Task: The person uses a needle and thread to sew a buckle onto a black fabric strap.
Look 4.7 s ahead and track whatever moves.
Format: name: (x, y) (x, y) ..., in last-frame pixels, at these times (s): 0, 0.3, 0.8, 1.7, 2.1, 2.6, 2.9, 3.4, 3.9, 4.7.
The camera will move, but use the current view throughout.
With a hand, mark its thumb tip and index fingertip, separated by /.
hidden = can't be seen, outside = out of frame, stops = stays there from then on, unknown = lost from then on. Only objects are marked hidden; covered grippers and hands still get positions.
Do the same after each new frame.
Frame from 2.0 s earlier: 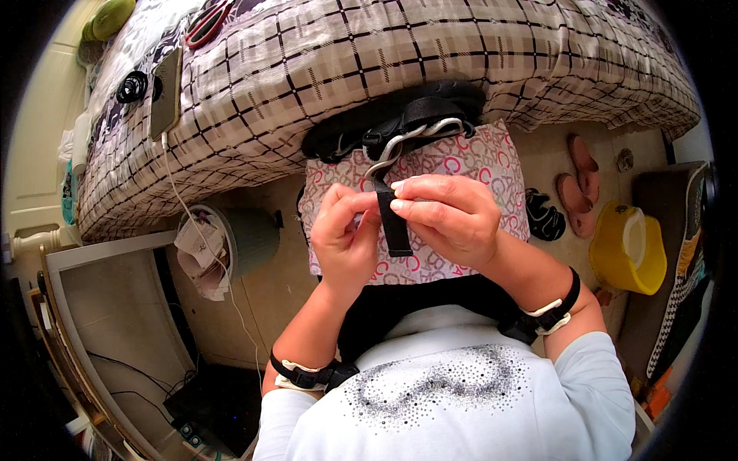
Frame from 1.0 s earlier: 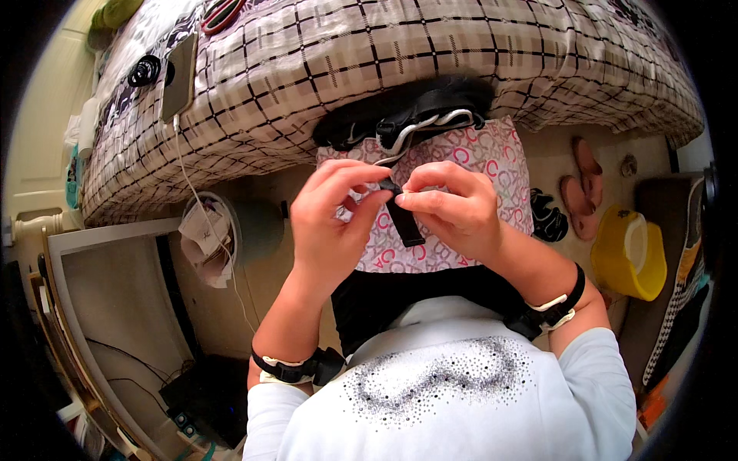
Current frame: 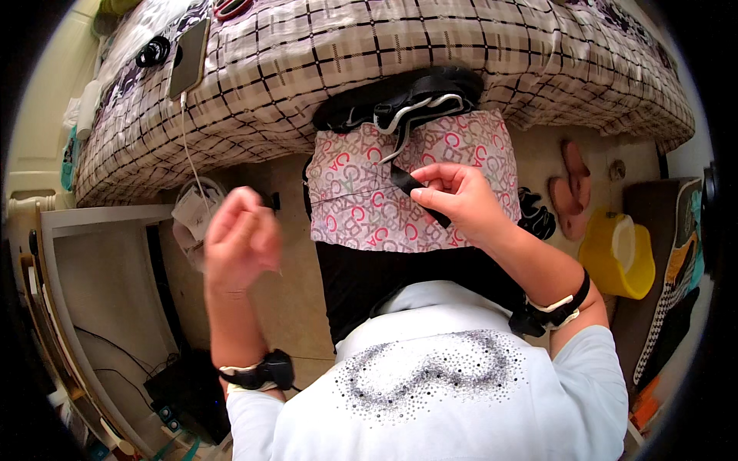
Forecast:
sewing needle with black thread: hidden hidden hidden hidden (280, 163) (370, 180) (418, 191) (420, 183) (421, 184) (430, 183)
left hand: (249, 209)/(254, 204) (119, 250)/(113, 246) (394, 184)/(397, 180) (399, 190)/(400, 181) (270, 158)/(274, 158) (339, 194)/(347, 188) (394, 193)/(405, 185) (391, 202)/(410, 186) (395, 204)/(415, 188) (409, 198)/(421, 188)
right hand: (412, 195)/(409, 184) (418, 193)/(412, 182) (418, 190)/(411, 180) (424, 192)/(419, 182) (425, 192)/(419, 183) (431, 192)/(423, 182) (432, 192)/(425, 183) (431, 193)/(424, 184) (433, 195)/(427, 186) (442, 183)/(444, 180)

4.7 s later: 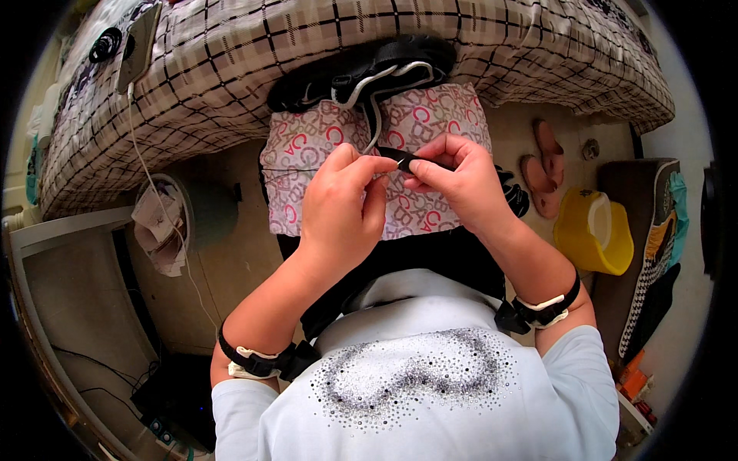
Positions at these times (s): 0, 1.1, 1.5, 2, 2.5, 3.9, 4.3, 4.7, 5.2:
sewing needle with black thread: (399, 163) (401, 167) (404, 171) (396, 170) hidden hidden hidden (381, 131) (185, 99)
left hand: (376, 180)/(389, 169) (382, 184)/(391, 175) (394, 178)/(394, 176) (394, 183)/(390, 178) (389, 162)/(390, 155) (301, 128)/(308, 124) (187, 156)/(182, 144) (370, 166)/(382, 147) (181, 103)/(184, 99)
right hand: (412, 162)/(415, 159) (413, 172)/(418, 166) (411, 185)/(422, 177) (410, 193)/(406, 175) (411, 189)/(406, 174) (409, 181)/(405, 172) stops

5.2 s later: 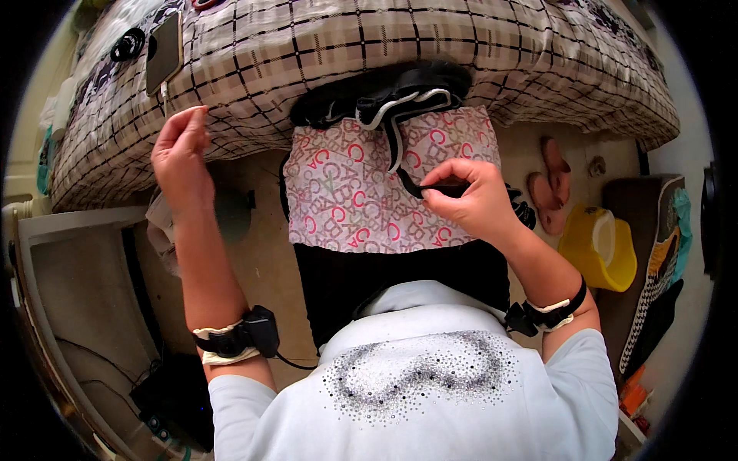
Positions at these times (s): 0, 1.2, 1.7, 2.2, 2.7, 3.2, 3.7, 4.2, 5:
sewing needle with black thread: (212, 107) (409, 171) (409, 172) (409, 173) (409, 175) hidden hidden hidden hidden
left hand: (208, 111)/(211, 107) (383, 166)/(405, 163) unknown
right hand: (427, 196)/(424, 188) (445, 209)/(440, 194) (446, 211)/(439, 194) (444, 211)/(437, 196) (444, 211)/(438, 195) (433, 198)/(432, 186) (425, 180)/(422, 173) (419, 176)/(413, 171) (417, 185)/(413, 179)

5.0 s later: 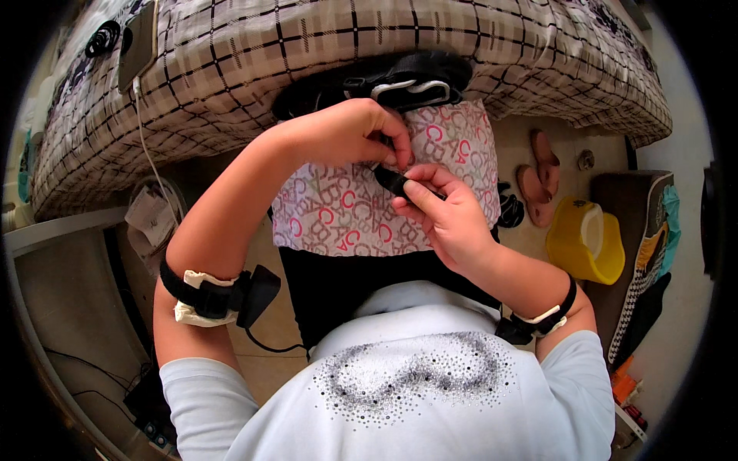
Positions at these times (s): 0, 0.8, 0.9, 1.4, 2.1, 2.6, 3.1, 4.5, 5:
black sandal with fabric strap: (375, 82) (376, 88) (375, 91) (371, 91) (374, 91) (372, 91) (373, 91) (365, 95) (366, 93)
sewing needle with black thread: hidden (349, 176) (337, 180) (336, 186) hidden hidden (358, 217) (360, 307) (372, 303)
left hand: (386, 163)/(396, 161) (341, 173)/(339, 163) (329, 179)/(324, 172) (328, 189)/(327, 174) (210, 174)/(214, 165) (342, 145)/(344, 135) (347, 221)/(345, 218) (339, 307)/(344, 304) (352, 309)/(358, 301)
right hand: (411, 184)/(405, 178) (423, 203)/(413, 186) (423, 212)/(407, 183) (409, 210)/(408, 213) (416, 216)/(404, 203) (399, 243)/(392, 237) (373, 243)/(367, 235) (329, 185)/(343, 186) (342, 187)/(375, 187)

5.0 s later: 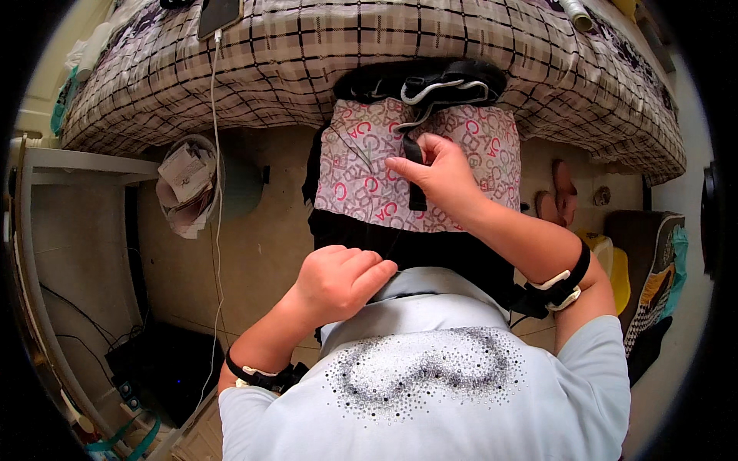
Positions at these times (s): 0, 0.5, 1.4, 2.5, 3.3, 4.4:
sewing needle with black thread: (399, 271) (365, 247) (312, 210) (430, 176) (434, 178) (429, 170)
left hand: (379, 276)/(387, 266) (376, 278)/(388, 273) (303, 211)/(305, 209) (395, 191)/(419, 177) (397, 192)/(422, 177) (398, 178)/(418, 171)
right hand: (388, 161)/(415, 168) (394, 146)/(398, 151) (438, 180)/(420, 179) (448, 179)/(433, 180) (448, 182)/(435, 181) (451, 199)/(431, 178)

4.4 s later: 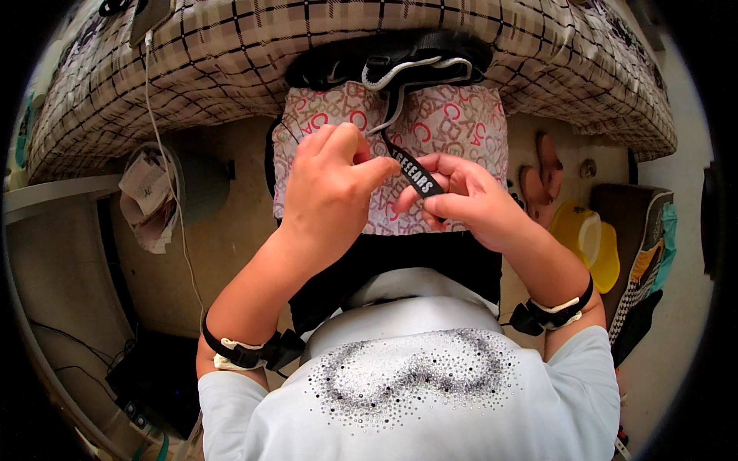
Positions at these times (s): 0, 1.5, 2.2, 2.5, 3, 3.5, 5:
black sandal with fabric strap: (390, 63) (389, 56) (415, 21) (427, 8) (446, 16) (417, 46) (410, 49)
left hand: (365, 177)/(389, 168) (342, 140)/(348, 125) (343, 83)/(344, 74) (372, 72)/(375, 60) (399, 89)/(409, 78) (386, 118)/(386, 110) (379, 121)/(380, 111)
right hand: (429, 200)/(405, 173) (360, 119)/(347, 115) (384, 54)/(355, 42) (421, 43)/(388, 29) (460, 68)/(429, 45) (422, 99)/(403, 85) (413, 99)/(394, 84)

